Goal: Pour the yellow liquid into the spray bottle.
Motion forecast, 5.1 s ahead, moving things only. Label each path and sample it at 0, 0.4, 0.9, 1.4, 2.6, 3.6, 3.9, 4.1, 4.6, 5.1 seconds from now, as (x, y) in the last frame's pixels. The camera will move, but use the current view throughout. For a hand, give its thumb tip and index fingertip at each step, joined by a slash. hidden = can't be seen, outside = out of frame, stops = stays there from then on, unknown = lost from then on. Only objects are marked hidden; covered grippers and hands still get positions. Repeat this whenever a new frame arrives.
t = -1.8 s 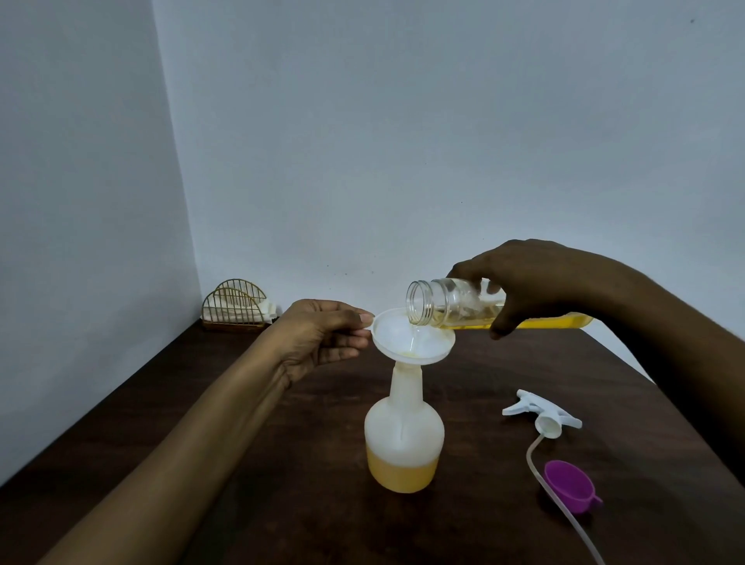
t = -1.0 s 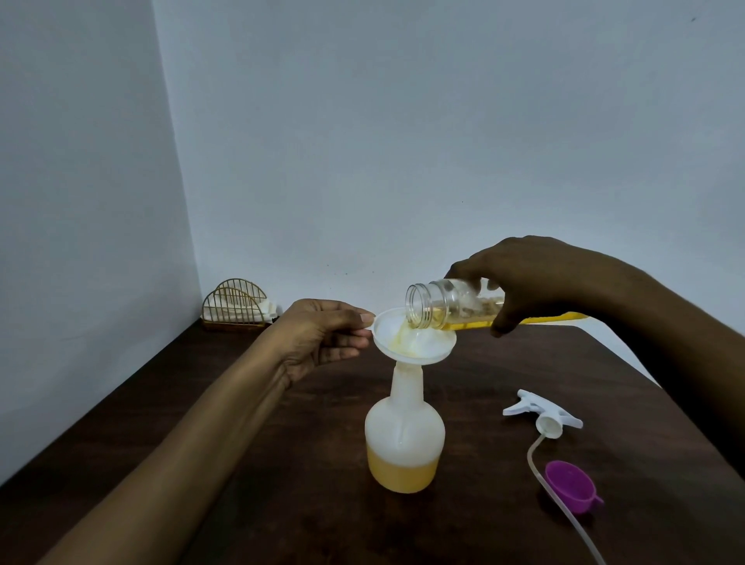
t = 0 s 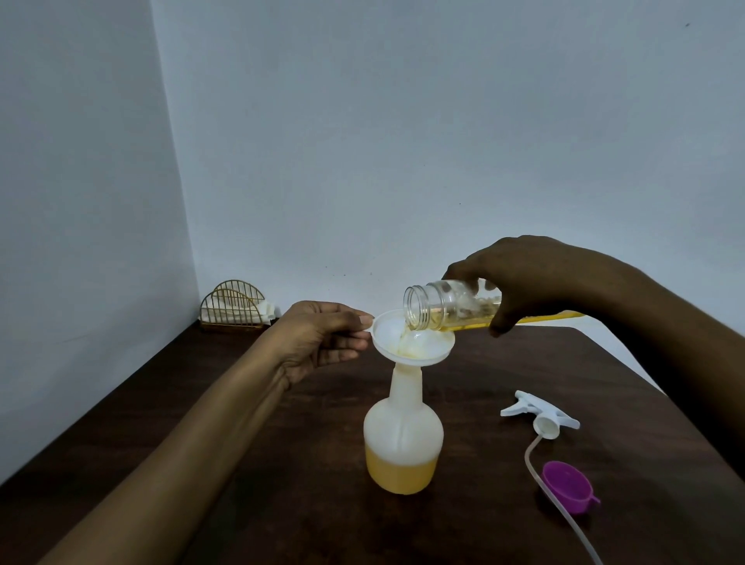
clear tall bottle: (485, 303) (485, 303) (486, 303) (486, 303) (484, 302) (509, 342) (525, 368) (538, 365) (538, 388) (537, 384)
white funnel: (412, 341) (413, 342) (412, 342) (413, 341) (411, 341) (415, 339) (418, 340) (422, 340) (428, 344) (423, 362)
left hand: (367, 321)/(374, 323) (367, 321)/(374, 323) (370, 321)/(374, 323) (368, 322)/(374, 325) (365, 320)/(373, 324) (363, 317)/(373, 322) (362, 317)/(376, 322) (364, 318)/(378, 328) (366, 319)/(376, 321) (350, 302)/(356, 314)
right hand: (483, 333)/(439, 287) (484, 332)/(439, 288) (485, 332)/(441, 288) (484, 330)/(441, 285) (483, 331)/(438, 286) (484, 362)/(480, 325) (503, 388)/(498, 344) (513, 381)/(509, 340) (511, 403)/(515, 361) (512, 392)/(520, 325)

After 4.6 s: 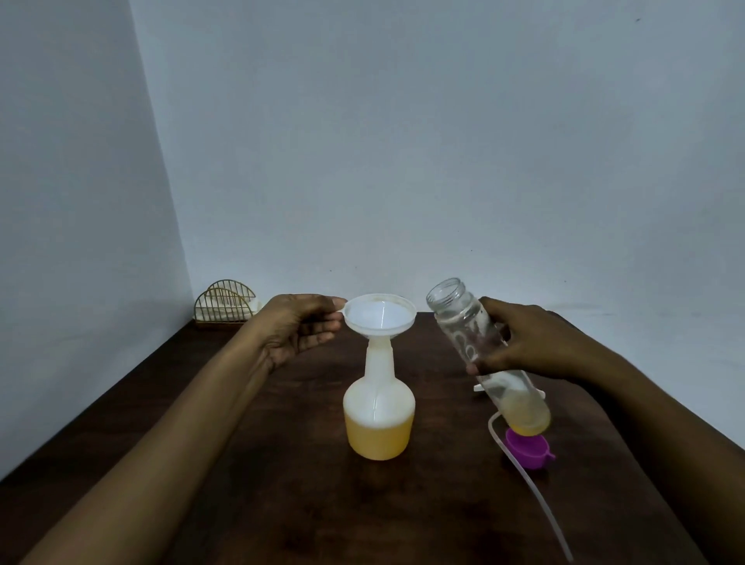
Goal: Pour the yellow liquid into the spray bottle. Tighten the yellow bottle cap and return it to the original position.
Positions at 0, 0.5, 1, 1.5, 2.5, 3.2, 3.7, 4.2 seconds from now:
clear tall bottle: (489, 356) (477, 348) (406, 421) (390, 454) (390, 454) (388, 468) stops
purple bottle cap: (529, 450) (529, 450) (529, 450) (529, 450) (399, 330) (384, 351) (380, 358) (385, 363)
left hand: (336, 303)/(345, 305) (319, 287)/(325, 299) (444, 467)/(396, 361) (427, 485)/(380, 403) (428, 483)/(381, 405) (429, 491)/(383, 405) (420, 483)/(371, 395) (419, 483)/(374, 402)
right hand: (465, 371)/(471, 335) (454, 355)/(465, 299) (370, 433)/(408, 365) (533, 428)/(516, 399) (394, 336)/(404, 307) (398, 365)/(359, 327) (385, 383)/(372, 339) (334, 283)/(408, 326)

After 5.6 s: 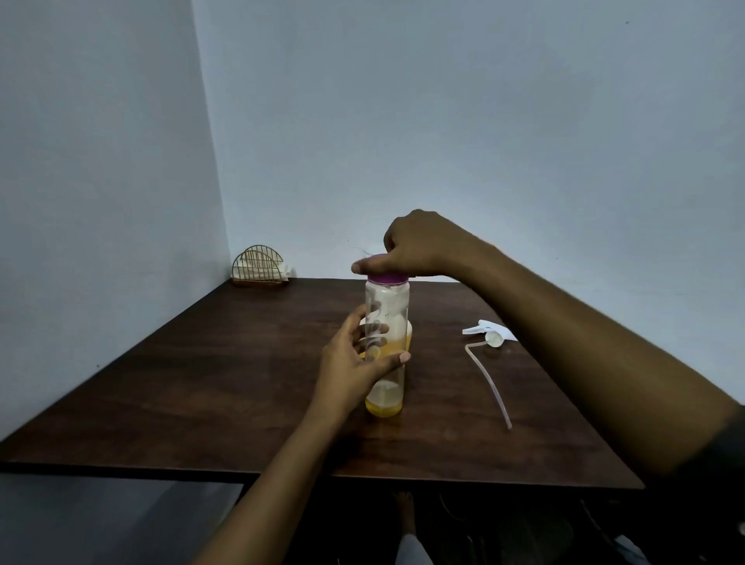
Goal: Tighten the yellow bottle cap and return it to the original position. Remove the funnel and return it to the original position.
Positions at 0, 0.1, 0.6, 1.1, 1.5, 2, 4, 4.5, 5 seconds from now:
clear tall bottle: (387, 346) (386, 346) (386, 347) (382, 351) (387, 349) (322, 332) (303, 250) stops
purple bottle cap: (388, 275) (387, 271) (387, 270) (379, 274) (390, 271) (320, 260) (300, 212) stops
translucent white spray bottle: (403, 335) (403, 335) (403, 335) (403, 335) (403, 335) (403, 335) (403, 335) (386, 339) (386, 343)
left hand: (410, 357)/(382, 302) (410, 358)/(383, 304) (407, 361)/(381, 303) (404, 361)/(377, 309) (410, 363)/(383, 304) (264, 344)/(253, 315) (272, 315)/(266, 301) (389, 305)/(380, 280) (393, 311)/(390, 295)
right hand: (350, 264)/(407, 264) (348, 238)/(408, 264) (365, 220)/(393, 252) (370, 284)/(367, 258) (379, 303)/(390, 263) (301, 322)/(319, 293) (290, 192)/(286, 196) (358, 241)/(347, 248) (394, 241)/(394, 245)

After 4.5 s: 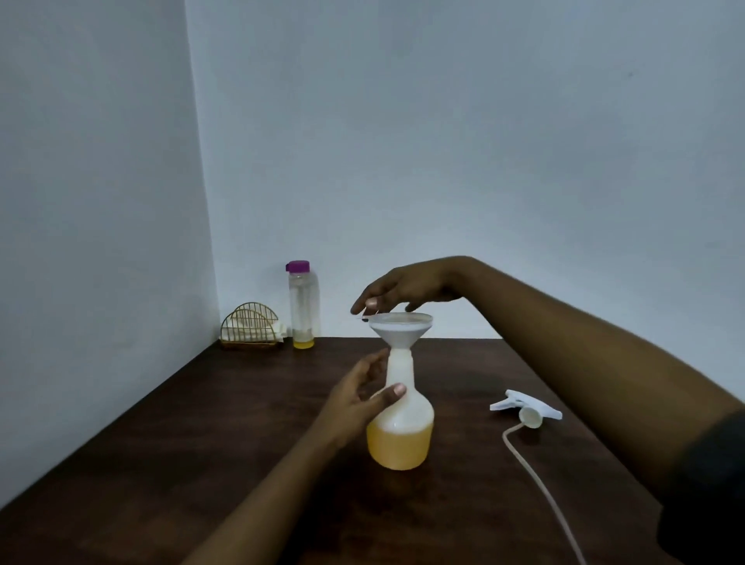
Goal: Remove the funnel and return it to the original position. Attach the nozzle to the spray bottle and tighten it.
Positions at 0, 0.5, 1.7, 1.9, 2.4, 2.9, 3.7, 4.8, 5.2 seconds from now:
white funnel: (400, 328) (402, 326) (408, 307) (408, 304) (414, 296) (409, 294) (337, 325) (339, 338) (344, 337)
left hand: (410, 388)/(395, 352) (413, 392)/(407, 369) (412, 392)/(403, 363) (413, 392)/(404, 365) (413, 391)/(405, 365) (412, 393)/(405, 366) (308, 372)/(299, 361) stops
right hand: (369, 307)/(355, 314) (411, 304)/(411, 309) (431, 288)/(430, 291) (431, 289)/(431, 290) (435, 284)/(433, 286) (432, 282)/(432, 283) (358, 327)/(357, 326) (336, 346)/(346, 327) (364, 326)/(367, 314)

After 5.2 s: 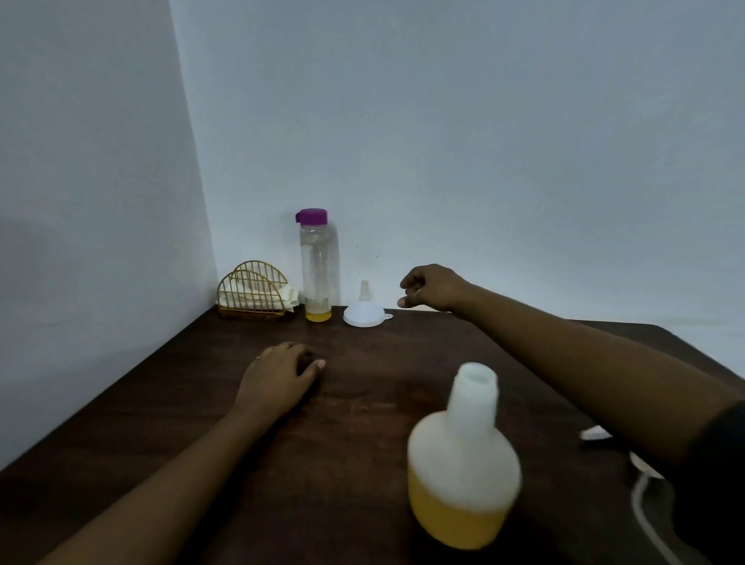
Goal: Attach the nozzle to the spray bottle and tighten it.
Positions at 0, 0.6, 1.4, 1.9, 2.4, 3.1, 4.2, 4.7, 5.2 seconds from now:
white spray nozzle with tube: (605, 435) (605, 435) (607, 425) (638, 364) (609, 280) (671, 197) (444, 314) (442, 308) (449, 308)
left hand: (323, 359)/(314, 348) outside outside (690, 512)/(715, 515) (459, 304)/(467, 304) (477, 379)/(470, 349) (490, 434)/(464, 380) (487, 433)/(462, 384) (484, 434)/(464, 386)
right hand: (398, 303)/(401, 286) (647, 411)/(684, 429) (632, 444)/(674, 463) (639, 343)/(644, 369) (626, 269)/(628, 278) (693, 242)/(678, 238) (487, 384)/(476, 365) (464, 389)/(480, 367) (476, 399)/(463, 362)

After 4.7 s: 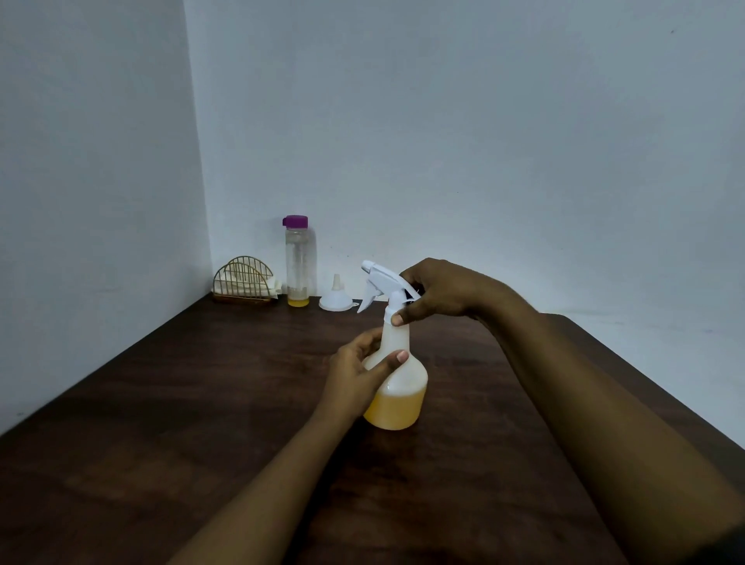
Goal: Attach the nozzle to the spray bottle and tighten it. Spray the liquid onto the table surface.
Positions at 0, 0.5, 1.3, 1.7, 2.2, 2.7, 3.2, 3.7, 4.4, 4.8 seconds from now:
white spray nozzle with tube: (387, 283) (392, 284) (399, 286) (404, 284) (405, 284) (406, 285) (403, 286) (407, 287) (495, 320) (481, 376)
translucent white spray bottle: (395, 382) (399, 385) (403, 388) (404, 389) (409, 392) (409, 405) (410, 400) (429, 414) (649, 518) (695, 538)
left hand: (406, 351)/(395, 328) (404, 353)/(395, 328) (410, 352)/(397, 328) (405, 353)/(399, 329) (403, 355)/(401, 337) (407, 365)/(401, 333) (417, 390)/(396, 349) (432, 391)/(395, 341) (311, 393)/(303, 363) (302, 394)/(295, 364)
right hand: (390, 322)/(403, 311) (397, 327)/(393, 309) (380, 315)/(406, 304) (391, 317)/(403, 303) (388, 312)/(389, 303) (386, 314)/(389, 308) (384, 314)/(389, 310) (376, 312)/(415, 291) (484, 354)/(461, 338) (468, 401)/(445, 381)

